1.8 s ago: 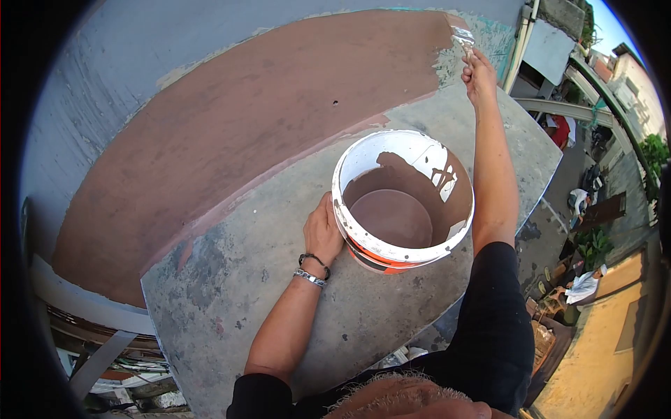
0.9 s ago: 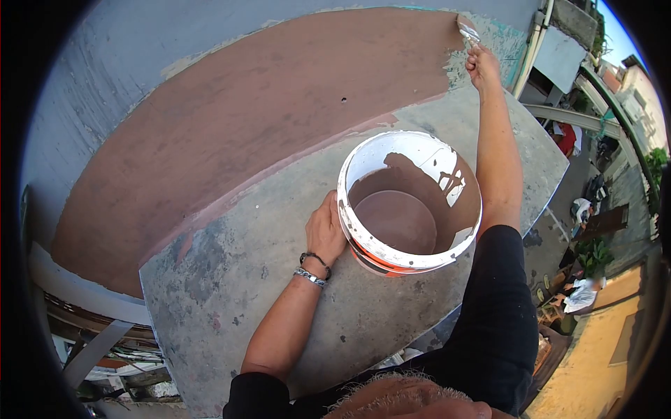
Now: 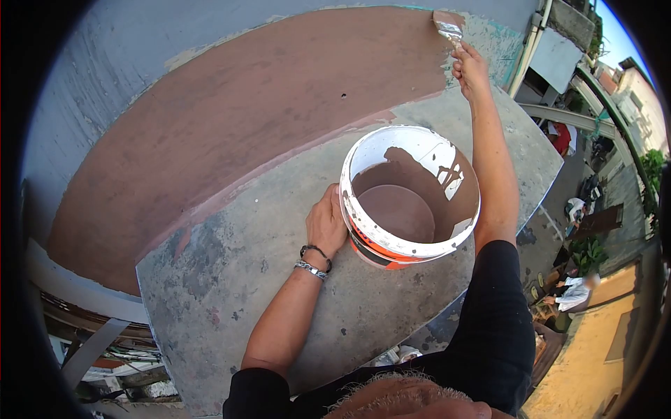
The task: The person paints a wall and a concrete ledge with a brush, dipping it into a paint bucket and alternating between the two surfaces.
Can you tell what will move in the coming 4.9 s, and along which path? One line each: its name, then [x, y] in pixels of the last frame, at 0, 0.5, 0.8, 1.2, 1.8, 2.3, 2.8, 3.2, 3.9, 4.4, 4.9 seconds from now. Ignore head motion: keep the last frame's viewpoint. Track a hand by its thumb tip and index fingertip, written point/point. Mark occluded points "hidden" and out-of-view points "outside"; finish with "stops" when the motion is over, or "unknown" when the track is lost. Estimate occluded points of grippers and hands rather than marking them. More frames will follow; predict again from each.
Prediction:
paint brush with orange-tipped handle: [452, 34] [441, 33] [434, 31] [426, 31] [447, 30] [459, 35] [431, 31] [459, 35] [475, 33] [467, 31] [461, 31]
right hand: [458, 49]/[457, 42] [450, 48]/[449, 41] [444, 48]/[444, 40] [439, 50]/[438, 40] [461, 54]/[459, 43] [467, 49]/[466, 43] [442, 47]/[439, 40] [465, 52]/[465, 46] [475, 40]/[472, 39] [468, 40]/[466, 39] [464, 40]/[463, 37]

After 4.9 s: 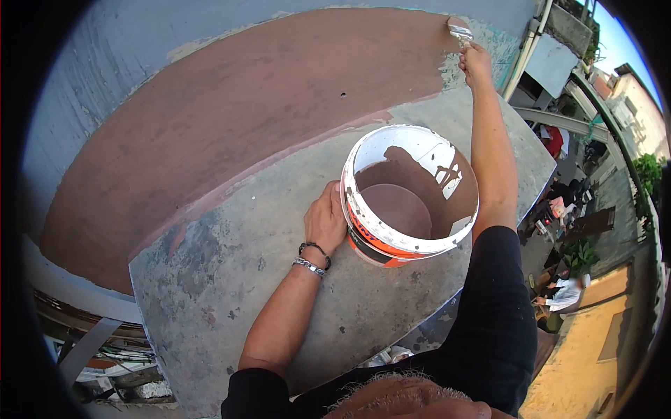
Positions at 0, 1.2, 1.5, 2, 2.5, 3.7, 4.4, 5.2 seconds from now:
paint brush with orange-tipped handle: [461, 35] [451, 29] [449, 28] [441, 28] [430, 28] [445, 48] [439, 34] [422, 35]
right hand: [464, 44]/[463, 41] [459, 40]/[456, 37] [456, 40]/[453, 38] [450, 40]/[446, 37] [442, 41]/[438, 37] [457, 74]/[450, 64] [448, 49]/[442, 45] [437, 55]/[432, 49]

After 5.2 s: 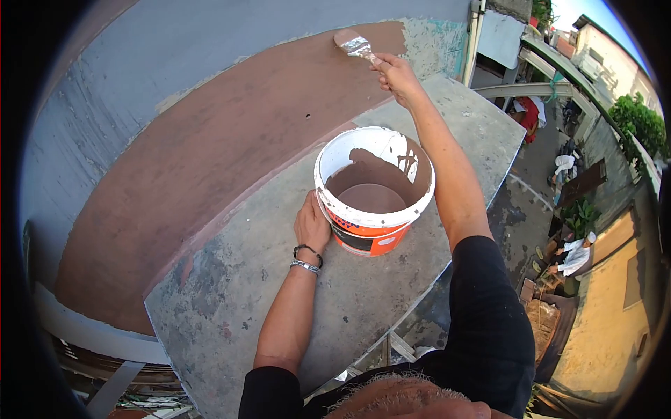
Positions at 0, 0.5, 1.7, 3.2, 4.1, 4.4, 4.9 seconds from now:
paint brush with orange-tipped handle: [360, 48] [409, 128] [396, 107] hidden [441, 153] [439, 145] [462, 99]
left hand: [314, 194]/[321, 195] [315, 197]/[316, 192] [315, 242]/[298, 231] outside [244, 411]/[237, 403] [244, 411]/[241, 402] [243, 411]/[243, 401]
right hand: [376, 62]/[372, 58] [411, 154]/[416, 146] [404, 126]/[404, 117] [401, 143]/[398, 139] [446, 170]/[442, 167] [447, 172]/[443, 171] [486, 136]/[480, 124]

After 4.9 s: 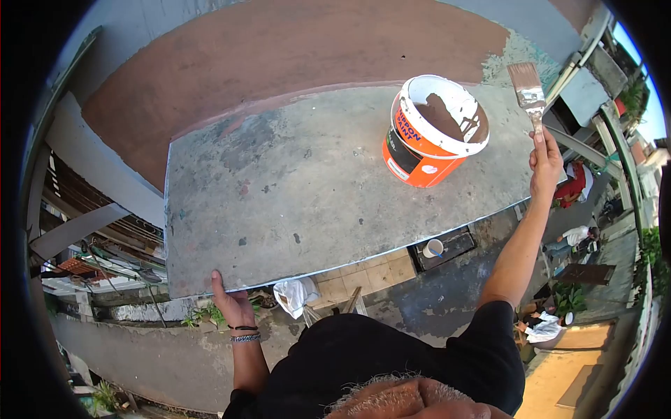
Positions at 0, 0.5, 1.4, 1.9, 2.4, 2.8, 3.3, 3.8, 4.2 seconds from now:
paint brush with orange-tipped handle: [532, 100] [431, 106] [498, 108] [213, 141] [189, 163] [189, 154] [193, 133] [183, 133] [181, 132]
left hand: [216, 272]/[219, 265] [215, 274]/[214, 268] [215, 275]/[206, 273] [216, 276]/[209, 277] stops
right hand: [538, 133]/[537, 126] [444, 124]/[437, 118] [520, 130]/[514, 127] [225, 137]/[239, 133] [200, 167]/[199, 161] [196, 151]/[196, 150] [201, 120]/[199, 124] [189, 117]/[188, 123] [188, 116]/[186, 122]

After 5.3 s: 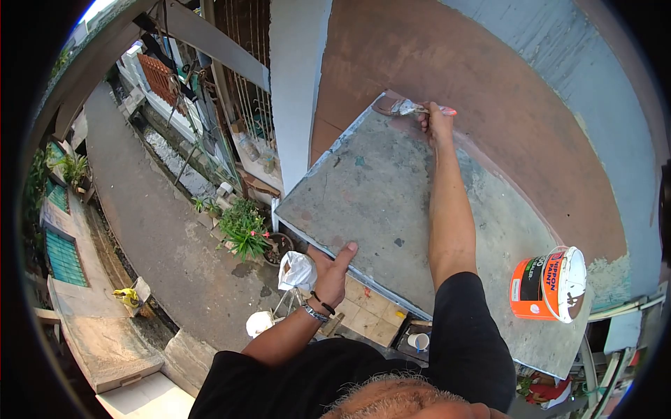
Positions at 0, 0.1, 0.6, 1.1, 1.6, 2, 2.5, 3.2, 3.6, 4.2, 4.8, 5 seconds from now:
paint brush with orange-tipped handle: [407, 108] [407, 115] [403, 96] [389, 107] [380, 125] [387, 110] [395, 106] [357, 177] [382, 145] [375, 136] [361, 155] [355, 175]
right hand: [428, 103]/[419, 106] [431, 109]/[422, 111] [410, 110]/[409, 99] [397, 124]/[387, 114] [393, 138]/[383, 127] [394, 122]/[385, 112] [403, 118]/[397, 105] [373, 187]/[369, 174] [406, 144]/[397, 143] [395, 136]/[388, 136] [384, 152]/[376, 153] [384, 165]/[374, 164]

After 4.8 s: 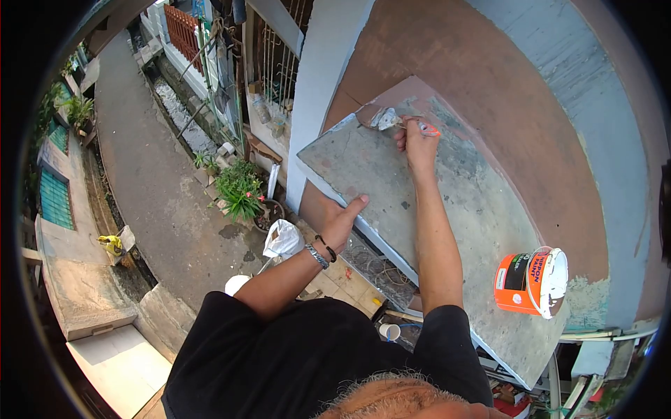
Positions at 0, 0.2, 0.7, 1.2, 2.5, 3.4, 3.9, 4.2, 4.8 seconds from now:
paint brush with orange-tipped handle: [388, 119] [380, 134] [411, 103] [404, 103] [359, 150] [412, 106] [389, 118] [391, 117] [395, 115]
right hand: [408, 120]/[400, 120] [408, 129]/[399, 128] [417, 114]/[417, 105] [412, 119]/[404, 106] [379, 171]/[367, 156] [427, 110]/[421, 110] [405, 121]/[400, 121] unknown

